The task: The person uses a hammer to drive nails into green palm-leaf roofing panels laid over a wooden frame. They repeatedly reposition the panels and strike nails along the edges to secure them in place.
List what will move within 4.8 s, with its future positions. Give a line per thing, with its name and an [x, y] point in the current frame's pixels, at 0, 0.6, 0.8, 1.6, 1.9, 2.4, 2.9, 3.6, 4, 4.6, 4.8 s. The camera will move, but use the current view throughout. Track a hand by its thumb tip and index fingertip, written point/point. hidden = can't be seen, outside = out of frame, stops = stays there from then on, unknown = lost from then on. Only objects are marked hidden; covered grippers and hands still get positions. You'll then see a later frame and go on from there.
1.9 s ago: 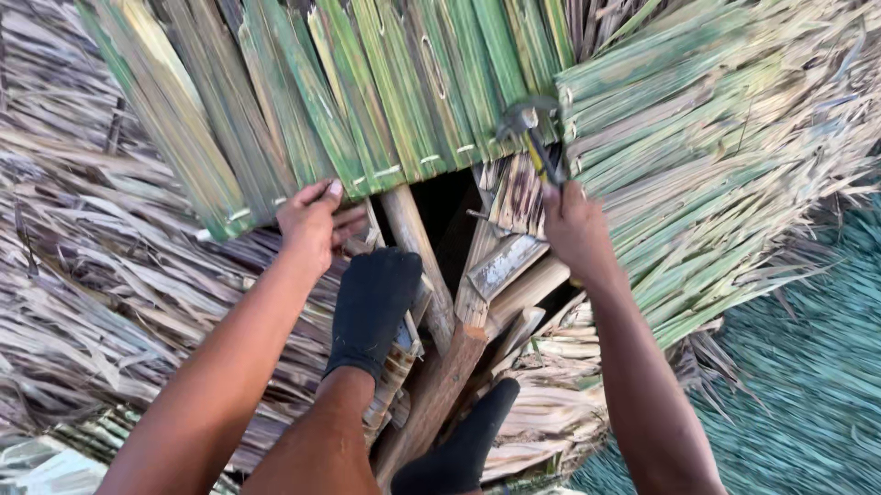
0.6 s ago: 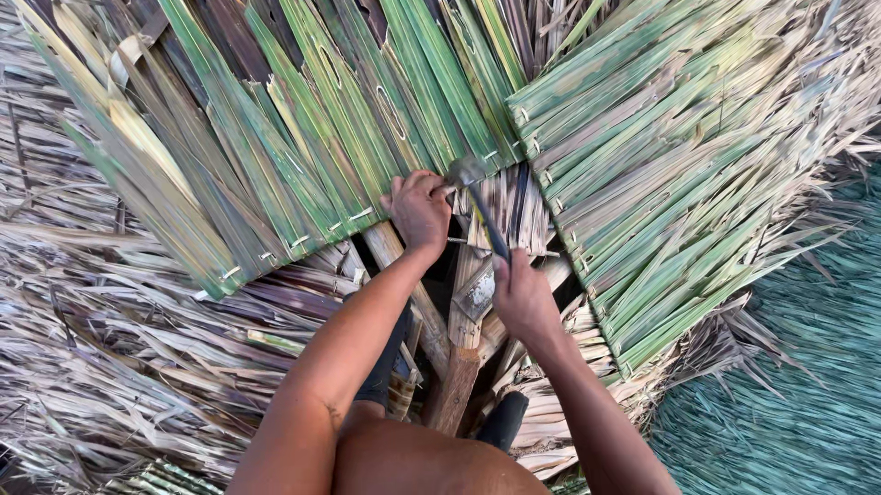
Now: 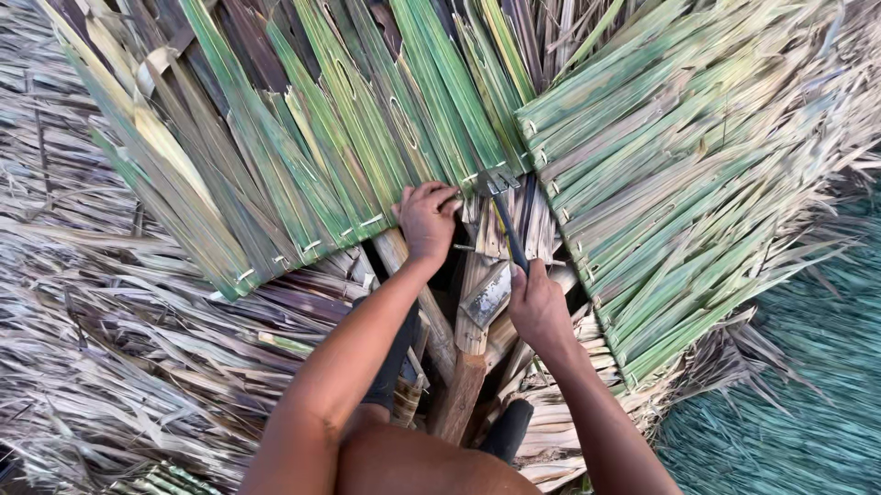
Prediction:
black and yellow claw hammer: [509, 227] [508, 217] [537, 195] [498, 211] [541, 183] outside outside [349, 187] [333, 194] [326, 185] [351, 203]
green palm-leaf panel: [324, 144] [317, 145] [313, 150] [306, 154] hidden hidden hidden [197, 114] [223, 58] [250, 78] [305, 85]
left hand: [448, 208]/[448, 194] [420, 202]/[419, 198] [418, 198]/[412, 194] [414, 197]/[418, 198] [328, 324]/[336, 324] outside outside [274, 221]/[275, 208] [283, 188]/[283, 186] [265, 212]/[254, 204] [262, 208]/[259, 209]
right hand: [512, 265]/[524, 278] [519, 249]/[532, 268] [542, 262]/[533, 275] [493, 253]/[498, 257] [566, 263]/[572, 251] outside outside [399, 260]/[421, 263] [356, 235]/[381, 247] [347, 230]/[370, 248] [366, 233]/[387, 251]

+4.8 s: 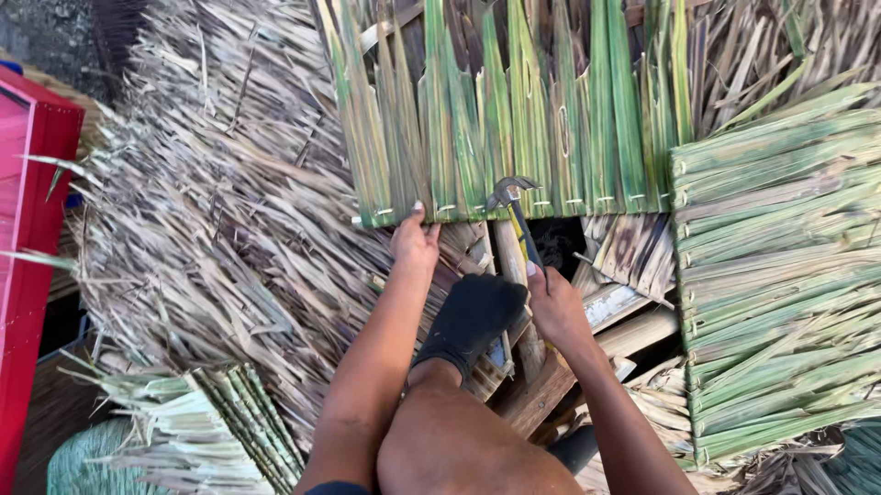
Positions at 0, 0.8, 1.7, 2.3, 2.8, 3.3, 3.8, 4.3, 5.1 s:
black and yellow claw hammer: [523, 231] [558, 211] [697, 335] outside outside outside outside outside outside
left hand: [419, 207]/[413, 206] [413, 200]/[410, 206] [455, 233]/[463, 233] [764, 359]/[759, 344] outside outside outside outside/[582, 489] outside
right hand: [533, 262]/[538, 281] [563, 273]/[557, 290] [734, 395]/[748, 419] outside outside outside outside outside outside

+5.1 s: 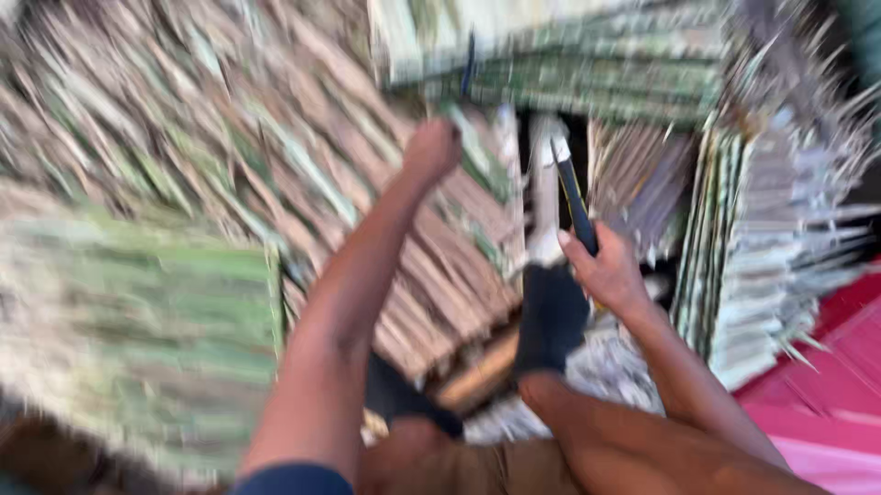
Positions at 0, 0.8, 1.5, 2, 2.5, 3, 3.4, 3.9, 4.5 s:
black and yellow claw hammer: [571, 193] [397, 315] [497, 161] [523, 82] [511, 123] [510, 109] [493, 41] [506, 132] [547, 36]
tied bundle of yellow-green palm panels: [551, 52] [551, 52] [503, 50] [560, 17] [542, 45] [580, 72] [572, 32] [570, 84] [595, 39]
left hand: [454, 135]/[457, 135] [320, 189]/[315, 167] [391, 114]/[403, 72] [430, 123]/[446, 92] [451, 202]/[462, 133] [446, 205]/[469, 120] [427, 131]/[450, 44] [425, 183]/[453, 113] [451, 82]/[475, 40]
right hand: [562, 245]/[577, 247] [420, 321]/[431, 308] [496, 193]/[503, 211] [493, 115]/[497, 106] [487, 158]/[491, 140] [480, 159]/[485, 148] [466, 90]/[469, 75] [475, 153]/[476, 150] [501, 81]/[506, 78]

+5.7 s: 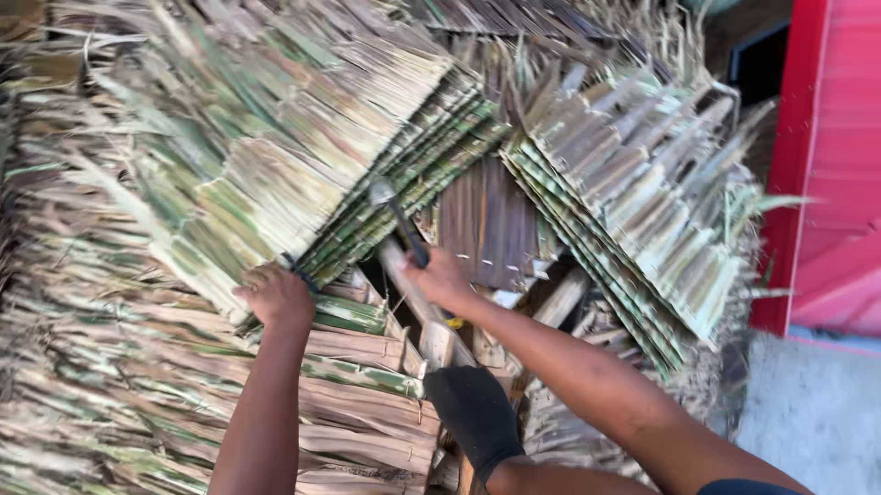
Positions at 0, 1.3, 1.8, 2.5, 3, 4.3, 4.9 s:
black and yellow claw hammer: [409, 237] [597, 305] [562, 254] [482, 316] [474, 347] [588, 329] [599, 337]
tied bundle of brownish palm panels: [626, 220] [598, 201] [488, 163] [317, 206] [384, 211] [595, 219] [598, 205]
left hand: [299, 292]/[272, 255] [532, 215]/[592, 187] [391, 117]/[408, 95] [335, 297]/[352, 249] [372, 318]/[376, 261] [525, 268]/[557, 247] [524, 275]/[560, 242]
right hand: [400, 266]/[409, 265] [583, 301]/[592, 313] [556, 295]/[547, 283] [481, 359]/[489, 349] [468, 368]/[473, 360] [589, 346]/[596, 358] [590, 339]/[594, 342]

